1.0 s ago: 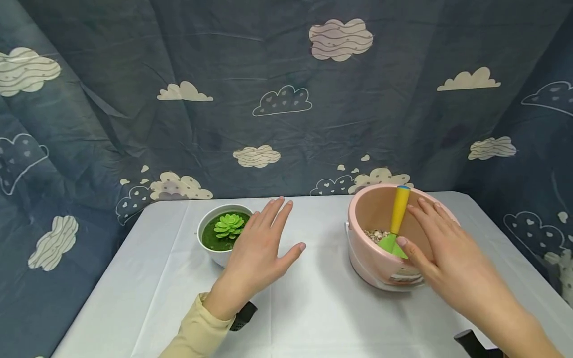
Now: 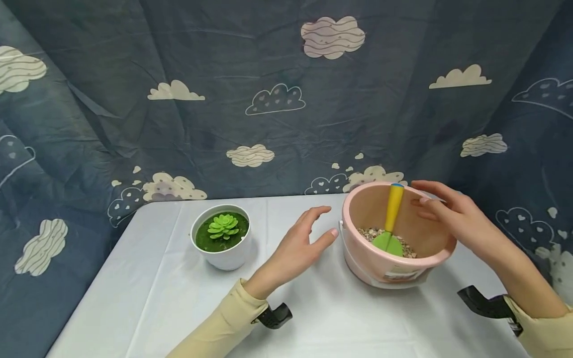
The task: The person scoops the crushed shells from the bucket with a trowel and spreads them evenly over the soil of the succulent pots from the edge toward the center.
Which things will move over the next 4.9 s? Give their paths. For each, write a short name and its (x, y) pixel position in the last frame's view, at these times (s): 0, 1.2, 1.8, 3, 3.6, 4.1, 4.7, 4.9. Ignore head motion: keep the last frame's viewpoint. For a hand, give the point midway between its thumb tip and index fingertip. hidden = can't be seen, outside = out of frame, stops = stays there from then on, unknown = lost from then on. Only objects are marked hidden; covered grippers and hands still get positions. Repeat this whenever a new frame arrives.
green trowel with yellow handle: (389, 227) (388, 228) (392, 222) (392, 200) (393, 199) (395, 205) (401, 215) (404, 222)
left hand: (343, 218) (368, 211) stops
right hand: (422, 192) (398, 194) (401, 190) (408, 185) (405, 186) (407, 186) (405, 193) (403, 199)

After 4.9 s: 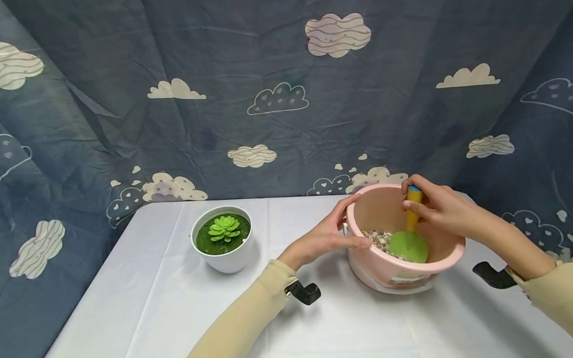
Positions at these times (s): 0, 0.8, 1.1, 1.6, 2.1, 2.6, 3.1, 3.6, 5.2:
green trowel with yellow handle: (411, 226) (410, 230) (409, 232) (409, 232) (401, 235) (399, 235) (391, 230) (394, 221) (435, 216)
right hand: (409, 202) (407, 205) (406, 204) (404, 203) (399, 204) (396, 203) (394, 197) (407, 191) (474, 193)

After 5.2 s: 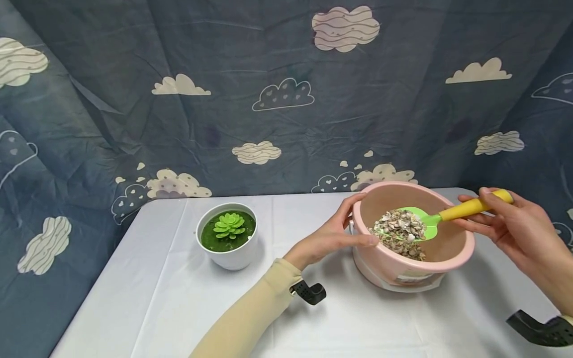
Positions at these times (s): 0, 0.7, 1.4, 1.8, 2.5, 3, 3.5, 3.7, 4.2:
green trowel with yellow handle: (443, 215) (445, 213) (444, 210) (437, 206) (412, 204) (390, 197) (366, 197) (358, 197) (333, 198)
left hand: (378, 214) (376, 214) (355, 220) (339, 218) (299, 221) (263, 223) (231, 223) (227, 224) (224, 225)
right hand: (484, 191) (493, 193) (495, 192) (490, 188) (461, 185) (438, 177) (414, 176) (404, 176) (374, 177)

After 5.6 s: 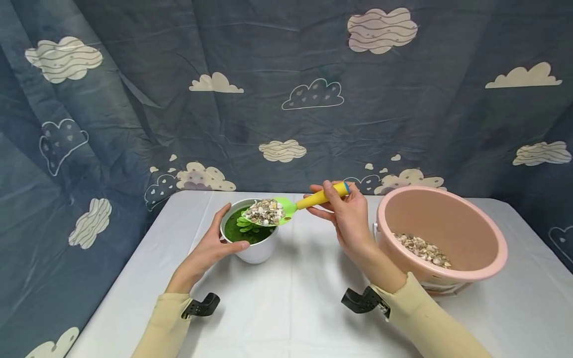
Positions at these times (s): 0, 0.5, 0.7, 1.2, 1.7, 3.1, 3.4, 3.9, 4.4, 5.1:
green trowel with yellow handle: (297, 205) (291, 205) (288, 206) (286, 205) (280, 203) (276, 200) (277, 200) (275, 200) (273, 199) (268, 200)
right hand: (334, 184) (325, 185) (320, 184) (317, 184) (308, 180) (303, 177) (305, 177) (302, 176) (297, 175) (288, 174)

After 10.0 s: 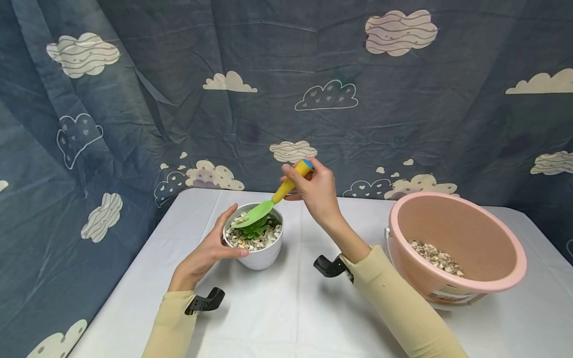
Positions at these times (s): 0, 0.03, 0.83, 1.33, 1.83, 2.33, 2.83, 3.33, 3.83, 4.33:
green trowel with yellow handle: (275, 199) (275, 199) (277, 199) (278, 199) (283, 199) (303, 201) (346, 199) (392, 196) (435, 192) (476, 195)
left hand: (252, 227) (252, 227) (251, 227) (252, 227) (253, 229) (250, 226) (240, 222) (227, 213) (265, 217) (327, 228)
right hand: (295, 169) (296, 168) (299, 170) (304, 171) (318, 175) (347, 181) (399, 185) (453, 184) (505, 180) (553, 184)

